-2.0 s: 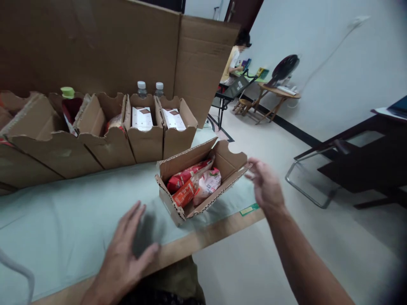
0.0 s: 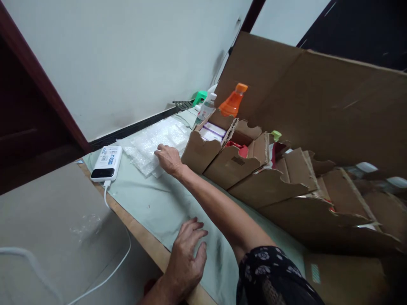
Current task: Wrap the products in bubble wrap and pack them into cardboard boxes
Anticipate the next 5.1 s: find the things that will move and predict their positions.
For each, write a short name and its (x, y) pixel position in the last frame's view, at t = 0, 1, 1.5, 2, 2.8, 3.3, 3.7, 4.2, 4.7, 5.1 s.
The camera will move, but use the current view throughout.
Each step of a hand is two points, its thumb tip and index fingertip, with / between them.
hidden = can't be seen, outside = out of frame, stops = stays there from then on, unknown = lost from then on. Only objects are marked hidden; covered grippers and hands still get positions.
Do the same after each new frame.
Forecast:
long bubble wrap sheet: (156, 148) outside outside outside (263, 290) (262, 300) (261, 296) (261, 291) (254, 287) outside
left hand: (200, 242)/(210, 234) (245, 252)/(238, 232) (241, 262)/(231, 228) (238, 293)/(242, 276) outside outside outside outside/(254, 292) (246, 293)/(245, 273) outside
right hand: (161, 154)/(156, 157) outside outside outside outside outside outside outside outside/(253, 292) outside

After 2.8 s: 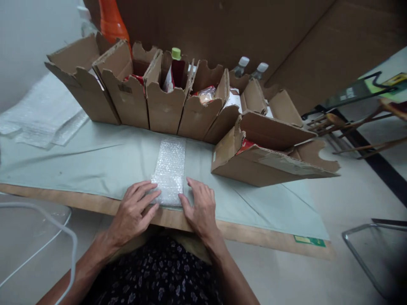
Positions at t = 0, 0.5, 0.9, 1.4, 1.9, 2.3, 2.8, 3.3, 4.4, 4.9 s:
cardboard box with red snack packets: (268, 155) (268, 155) (268, 155) (268, 155) (268, 155) (268, 155) (268, 155) (256, 163) (286, 153) (246, 163)
long bubble wrap sheet: (169, 175) (169, 181) (168, 179) (170, 177) (168, 178) (166, 189) (207, 194) (379, 143) hidden (220, 165)
left hand: (155, 201)/(163, 192) (156, 204)/(164, 197) (157, 197)/(161, 186) (160, 188)/(164, 179) (158, 182)/(160, 173) (167, 194)/(168, 184) (202, 190)/(193, 172) (241, 170)/(252, 170) (236, 174)/(244, 146) (215, 181)/(207, 169)
right hand: (180, 194)/(182, 179) (179, 201)/(173, 199) (175, 206)/(170, 198) (176, 197)/(171, 188) (174, 193)/(170, 181) (177, 196)/(173, 187) (222, 208)/(219, 196) (382, 159)/(402, 139) (357, 157)/(349, 148) (270, 189)/(273, 188)

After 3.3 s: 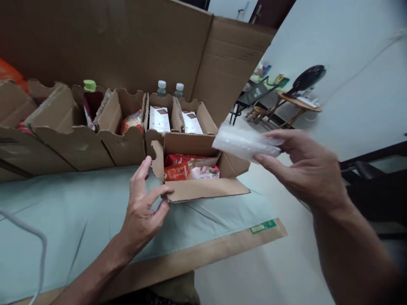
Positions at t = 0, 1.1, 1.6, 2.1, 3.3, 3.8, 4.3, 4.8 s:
cardboard box with red snack packets: (198, 169) (197, 165) (175, 181) (144, 194) (243, 175) (240, 156) (227, 136) (232, 141)
cardboard box with white carton: (196, 120) (196, 120) (196, 120) (196, 120) (196, 120) (196, 120) (196, 120) (197, 134)
long bubble wrap sheet: (245, 142) hidden (153, 190) (125, 205) (240, 180) hidden hidden hidden
left hand: (166, 193)/(174, 190) (161, 199)/(153, 171) (149, 212)/(144, 197) (118, 224)/(112, 208) (223, 251)/(229, 213) (158, 223)/(167, 214) (155, 219)/(163, 212) (153, 217)/(160, 211)
right hand: (251, 155)/(254, 138) (239, 157)/(231, 150) (203, 198)/(207, 195) (193, 205)/(194, 203) (247, 181)/(245, 174) (230, 177)/(230, 167) (228, 158)/(228, 154) (201, 144)/(197, 142)

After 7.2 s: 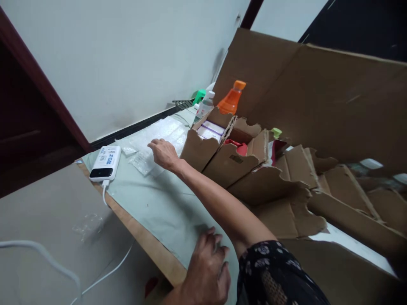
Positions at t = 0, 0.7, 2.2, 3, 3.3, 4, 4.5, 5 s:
bubble wrap sheet: (153, 148) (156, 156) (243, 293) (238, 293) (235, 278) outside outside outside
left hand: (224, 267)/(233, 253) (186, 219)/(194, 210) outside/(239, 300) (225, 303)/(229, 286) (224, 291)/(215, 259) outside/(253, 273) (269, 304)/(267, 288) outside/(268, 292)
right hand: (155, 151)/(147, 150) (165, 160)/(158, 162) outside outside/(245, 302) outside/(236, 290) outside outside outside/(400, 277)

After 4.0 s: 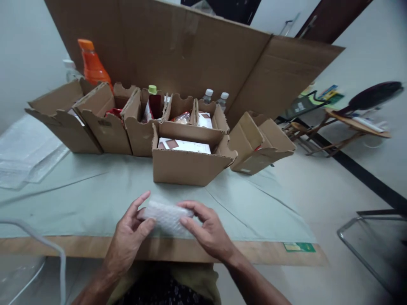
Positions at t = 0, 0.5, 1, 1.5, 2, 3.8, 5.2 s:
cardboard box with white carton: (189, 155) (189, 155) (189, 155) (189, 155) (187, 169) (252, 191) (239, 148)
bubble wrap sheet: (167, 218) (220, 150) (214, 151) (216, 162) (217, 174) hidden hidden
left hand: (150, 214)/(146, 193) (157, 204)/(160, 196) (157, 203)/(159, 198) (152, 190)/(148, 176) (164, 192)/(158, 176) (190, 202)/(188, 185) (190, 206)/(194, 199)
right hand: (182, 217)/(177, 208) (226, 141)/(224, 146) (219, 145)/(212, 146) (251, 162)/(244, 162) (212, 194)/(213, 183) (255, 223)/(293, 210) (222, 176)/(225, 164)

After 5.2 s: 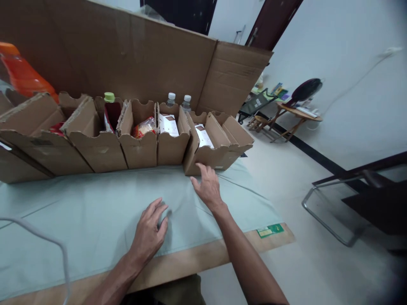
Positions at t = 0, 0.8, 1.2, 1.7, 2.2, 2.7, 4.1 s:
cardboard box with white carton: (207, 147) (202, 131) stops
cardboard box with white carton: (172, 136) (171, 134) (190, 178) (189, 195) (154, 161) stops
left hand: (163, 216)/(168, 207) (162, 214)/(168, 206) (142, 205)/(126, 188) (149, 222)/(140, 202) (99, 213)/(92, 191) (63, 240)/(68, 222) (58, 240)/(60, 223)
right hand: (193, 177)/(195, 164) (175, 146)/(174, 135) (216, 214)/(209, 212) (213, 225)/(215, 219) (174, 202)/(174, 203) outside outside

